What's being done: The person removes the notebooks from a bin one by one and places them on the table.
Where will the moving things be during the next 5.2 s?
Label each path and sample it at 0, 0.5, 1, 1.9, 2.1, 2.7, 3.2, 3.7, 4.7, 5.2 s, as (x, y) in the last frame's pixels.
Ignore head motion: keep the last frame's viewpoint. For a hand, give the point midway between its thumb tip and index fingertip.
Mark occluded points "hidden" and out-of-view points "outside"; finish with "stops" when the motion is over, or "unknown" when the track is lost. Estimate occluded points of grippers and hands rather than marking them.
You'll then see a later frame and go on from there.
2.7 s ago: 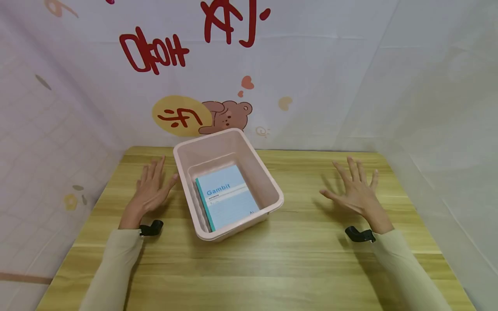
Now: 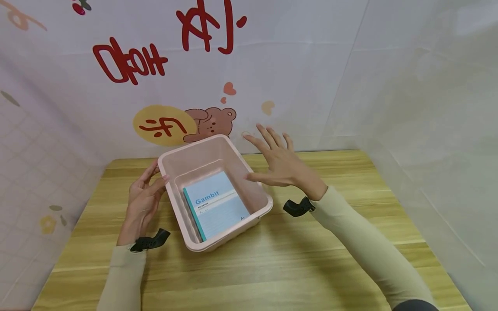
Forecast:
right hand: (245, 156) (224, 158) (206, 163) (189, 178) (189, 181) (187, 189) (186, 197) (188, 196) (186, 190) (183, 185)

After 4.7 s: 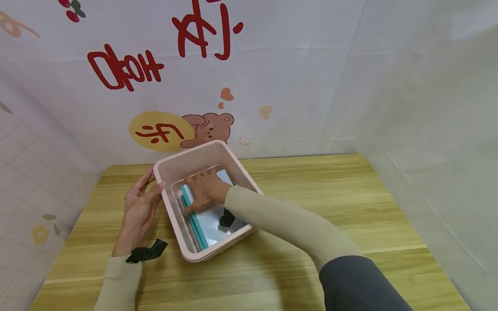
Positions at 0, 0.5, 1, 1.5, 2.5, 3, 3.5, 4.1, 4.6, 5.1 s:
light blue Gambit notebook: (215, 210) (214, 205) (212, 200) (210, 195) (210, 182) (214, 171) (223, 164) (253, 157) (279, 158) (286, 166)
right hand: (183, 197) (180, 192) (176, 184) (175, 179) (168, 163) (170, 147) (178, 137) (219, 131) (248, 131) (261, 141)

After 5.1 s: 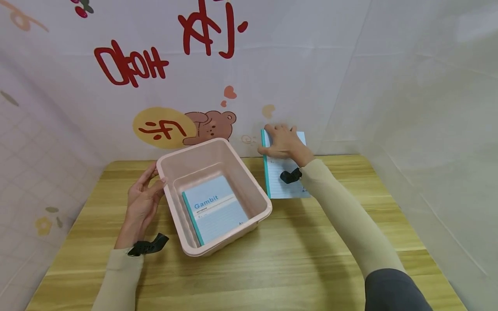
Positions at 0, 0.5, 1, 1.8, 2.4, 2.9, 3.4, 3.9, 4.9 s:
light blue Gambit notebook: (287, 164) (289, 176) (287, 180) stops
right hand: (262, 140) (266, 153) (266, 161) (263, 160) (264, 154) (257, 148) (243, 144) (225, 146) (192, 168)

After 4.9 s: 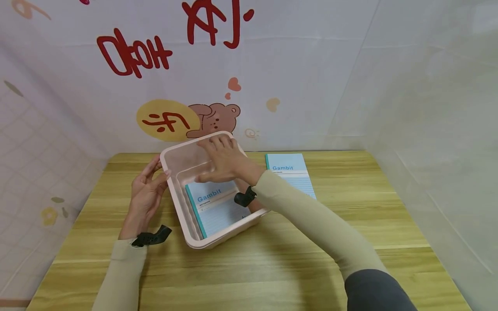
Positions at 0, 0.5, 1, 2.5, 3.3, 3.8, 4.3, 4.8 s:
light blue Gambit notebook: (218, 203) (218, 203) (218, 203) (220, 201) (221, 197) (218, 192) (217, 185) (216, 178)
right hand: (195, 160) (191, 169) (191, 182) (191, 188) (188, 184) (184, 178) (179, 166) (178, 160)

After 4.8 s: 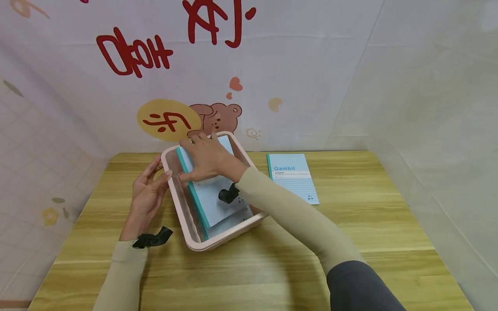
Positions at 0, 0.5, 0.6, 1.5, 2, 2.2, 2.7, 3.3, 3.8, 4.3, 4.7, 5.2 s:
light blue Gambit notebook: (217, 180) (213, 169) (214, 165) (248, 151) (279, 153) (290, 154) (313, 157) (334, 167) (340, 174) (334, 177) stops
right hand: (179, 160) (176, 142) (176, 137) (211, 122) (247, 125) (260, 127) (286, 130) (308, 141) (317, 149) (311, 156) (311, 156) (307, 151)

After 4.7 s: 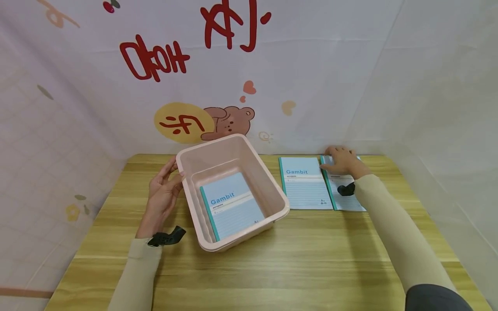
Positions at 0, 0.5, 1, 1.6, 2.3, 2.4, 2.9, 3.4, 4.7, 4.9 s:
right hand: (324, 160) (321, 155) (316, 152) (301, 148) (282, 141) (279, 139) (260, 136) (227, 145) (204, 186) (204, 192)

